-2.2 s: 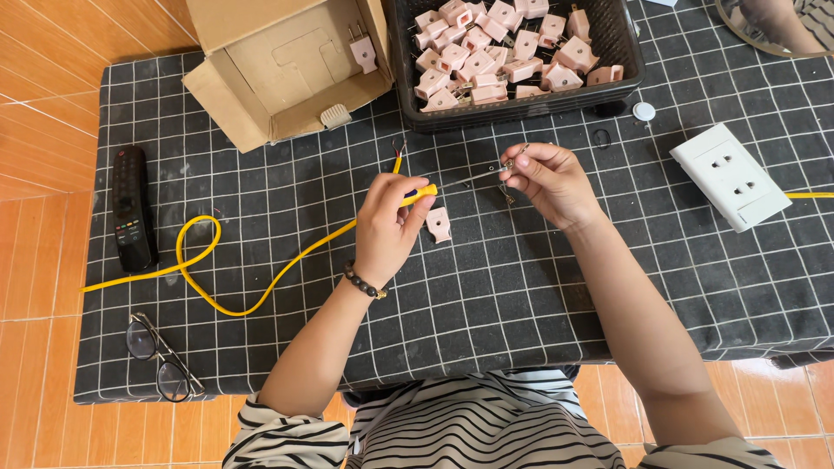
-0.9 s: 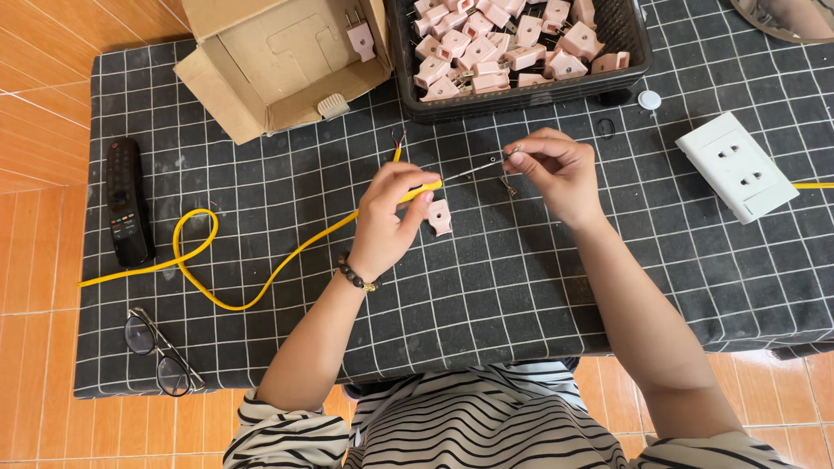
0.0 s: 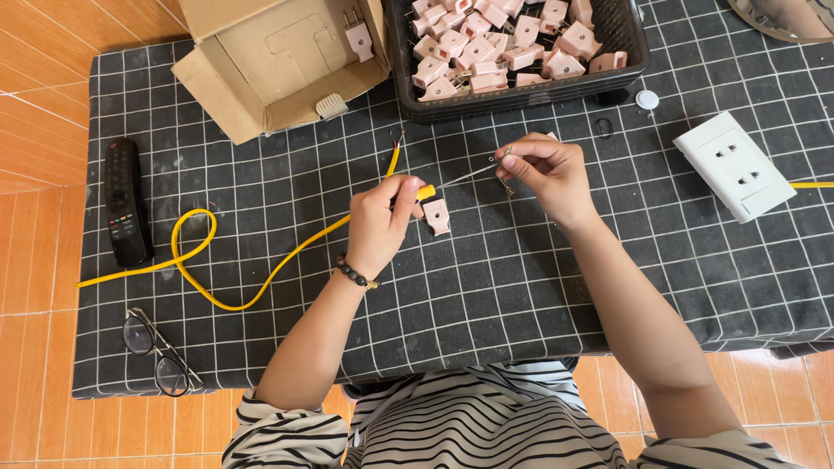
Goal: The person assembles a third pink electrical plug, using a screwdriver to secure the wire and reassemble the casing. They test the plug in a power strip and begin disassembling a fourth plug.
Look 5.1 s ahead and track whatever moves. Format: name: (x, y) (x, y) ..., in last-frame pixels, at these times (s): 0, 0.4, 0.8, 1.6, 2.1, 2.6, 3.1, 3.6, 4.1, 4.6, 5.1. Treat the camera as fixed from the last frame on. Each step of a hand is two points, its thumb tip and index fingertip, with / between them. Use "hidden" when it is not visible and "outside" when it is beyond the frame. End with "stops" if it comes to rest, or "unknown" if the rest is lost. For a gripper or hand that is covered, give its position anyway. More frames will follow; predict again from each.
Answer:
yellow-handled screwdriver: (427, 191) (430, 188) (425, 194) (424, 183) (424, 183) (424, 183) (424, 183) (424, 183) (422, 197) (408, 188) (409, 172)
left hand: (413, 182)/(424, 185) (423, 187)/(427, 178) (421, 184)/(426, 179) (399, 183)/(398, 176) (421, 192)/(425, 177) (449, 212)/(458, 200) (451, 210)/(461, 201) (451, 212)/(458, 201) (419, 205)/(415, 187) (410, 198)/(413, 180) (411, 186)/(407, 158)

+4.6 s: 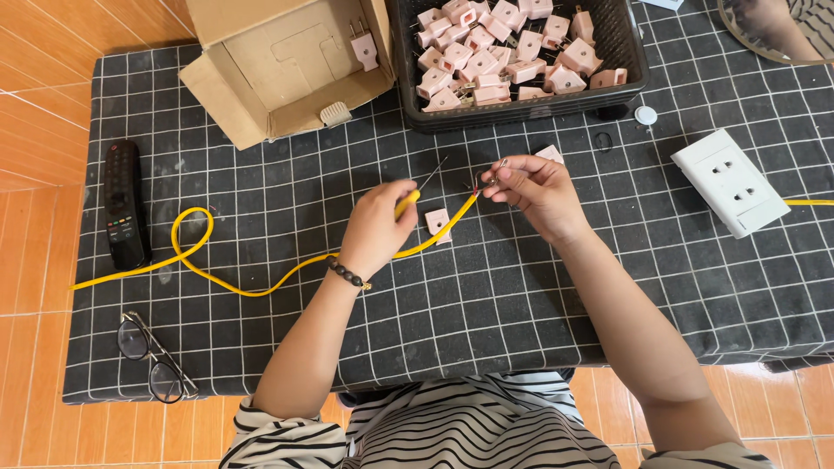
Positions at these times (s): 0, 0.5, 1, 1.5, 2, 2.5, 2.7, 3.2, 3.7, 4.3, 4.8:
yellow-handled screwdriver: (413, 197) (418, 182) (408, 189) (410, 191) (414, 194) (418, 195) (419, 194) (423, 196) (421, 200) (432, 216) (440, 226)
small metal plug prong: (498, 173) (496, 174) (497, 176) (492, 179) (488, 182) (490, 181) (492, 180) (492, 179) (491, 180) (497, 172) (483, 157)
left hand: (411, 205)/(414, 187) (413, 193)/(410, 166) (401, 185)/(400, 178) (402, 189)/(400, 188) (405, 192)/(411, 188) (408, 196)/(411, 175) (415, 199)/(423, 181) (413, 200)/(425, 191) (413, 198)/(425, 187) (446, 224)/(438, 208) (444, 230)/(441, 219)
right hand: (500, 169)/(492, 165) (497, 174)/(491, 167) (495, 176)/(489, 170) (489, 183)/(486, 177) (488, 186)/(485, 182) (490, 182)/(487, 177) (491, 182)/(489, 176) (492, 181)/(491, 174) (491, 184)/(490, 177) (498, 169)/(496, 168) (506, 173)/(507, 165)

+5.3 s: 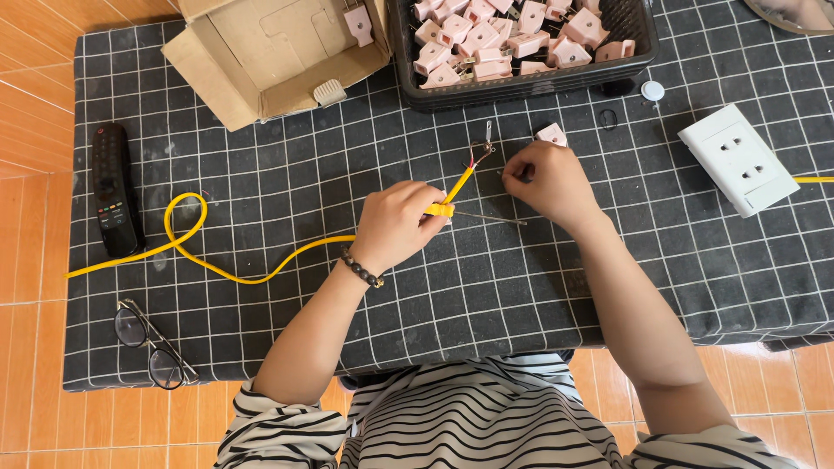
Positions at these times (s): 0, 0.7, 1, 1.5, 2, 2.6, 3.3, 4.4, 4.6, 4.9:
yellow-handled screwdriver: (446, 211) (451, 220) (452, 223) (454, 227) (455, 230) (456, 232) (456, 229) (458, 236) stops
small metal plug prong: (489, 138) (498, 149) (501, 151) (505, 156) (508, 159) (509, 162) (506, 162) (501, 166) stops
small metal plug prong: (511, 169) (512, 153) (525, 147) (524, 143) (517, 141) (525, 132) (512, 149) (512, 169) stops
left hand: (445, 212)/(442, 202) (449, 220)/(447, 212) (450, 222)/(449, 214) (452, 226)/(452, 218) (453, 229)/(453, 220) stops
right hand: (504, 180)/(509, 174) (519, 149)/(507, 135) (529, 135)/(519, 127) (536, 130)/(534, 131) (527, 132)/(526, 135) (532, 132)/(529, 124) (515, 144)/(507, 140) (507, 163)/(502, 157) stops

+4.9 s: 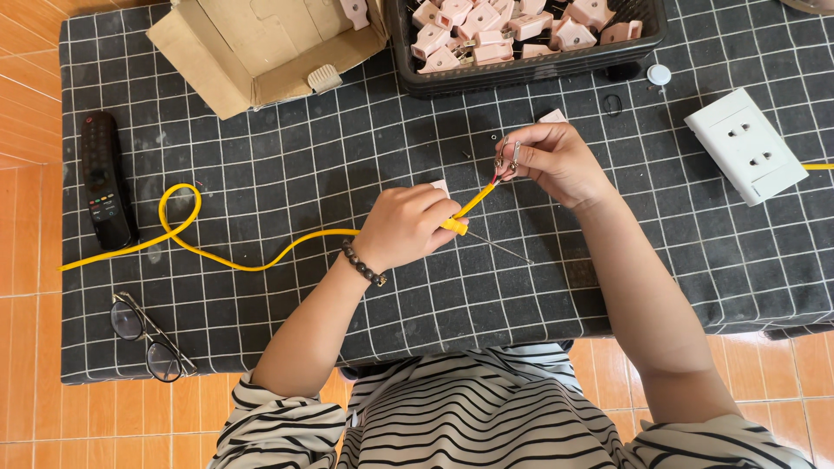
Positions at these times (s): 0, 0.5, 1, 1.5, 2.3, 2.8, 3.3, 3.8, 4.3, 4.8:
yellow-handled screwdriver: (460, 228) (459, 228) (452, 198) (430, 174) (445, 173) (437, 167) (436, 167) (446, 168) (444, 169) (450, 173)
left hand: (457, 224)/(455, 215) (456, 227)/(456, 213) (451, 204)/(451, 165) (420, 177)/(415, 156) (414, 170)/(413, 167) (404, 161)/(409, 165) (405, 161)/(410, 165) (411, 164)/(413, 169) (419, 168)/(419, 163) (427, 177)/(429, 168)

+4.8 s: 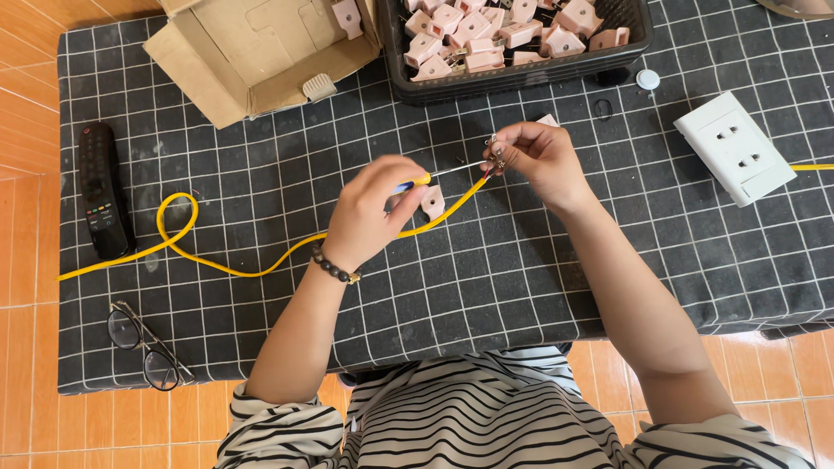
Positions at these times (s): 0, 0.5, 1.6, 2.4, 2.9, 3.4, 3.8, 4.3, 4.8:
yellow-handled screwdriver: (422, 180) (421, 179) (426, 179) (427, 185) (393, 159) (374, 165) stops
small metal plug prong: (490, 145) (492, 144) (493, 143) (491, 144) (488, 147) (484, 152) (478, 153) (475, 153) (450, 116)
small metal plug prong: (499, 159) (500, 160) (498, 157) (496, 159) (492, 160) (491, 157) (485, 154) (482, 155) (461, 116)
left hand: (419, 182)/(421, 173) (416, 182)/(417, 164) (429, 185)/(428, 173) (431, 194)/(440, 176) (396, 168)/(401, 154) (410, 175)/(411, 166) (447, 209)/(450, 207) (449, 207)/(451, 205) (435, 189)/(439, 184)
right hand: (492, 146)/(490, 143) (491, 146)/(489, 143) (495, 142)/(496, 137) (493, 144)/(494, 140) (489, 141)/(488, 137) (490, 146)/(482, 144) (496, 140)/(482, 142) (487, 146)/(476, 138) (535, 139)/(554, 118)

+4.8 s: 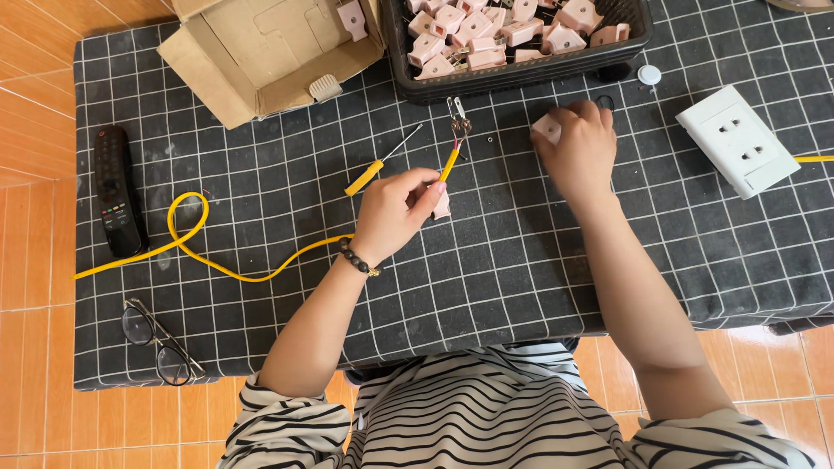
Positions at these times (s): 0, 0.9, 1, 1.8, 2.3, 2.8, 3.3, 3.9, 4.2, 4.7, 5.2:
yellow electrical cable: (281, 268) (282, 270) (282, 270) (282, 269) (289, 278) (294, 291) (282, 296) (280, 298) stops
small metal plug prong: (452, 115) (476, 139) (478, 141) (477, 143) (476, 145) (478, 148) (456, 167) stops
small metal plug prong: (463, 115) (485, 139) (485, 141) (487, 145) (493, 145) (498, 140) (478, 163) (479, 161) (479, 159) (479, 157) (474, 162)
pink plug casing half: (547, 128) (485, 153) (482, 156) (483, 163) (484, 159) (483, 155) (466, 174) (461, 176) stops
left hand: (438, 186)/(442, 182) (454, 202)/(455, 194) (455, 203)/(455, 195) (455, 205)/(454, 198) (461, 209)/(463, 203) (467, 209)/(471, 205) (449, 189)/(439, 159) (455, 196)/(474, 175) (455, 199)/(471, 167) (466, 205)/(459, 164) (464, 204)/(449, 168)
right hand: (537, 138)/(555, 116) (496, 150)/(474, 143) (489, 163)/(470, 147) (476, 160)/(472, 148) (483, 151)/(473, 143) (490, 146)/(472, 140) (465, 172)/(456, 163) (453, 184)/(445, 174) (451, 185)/(443, 178) (468, 165)/(454, 162) (466, 169)/(453, 168)

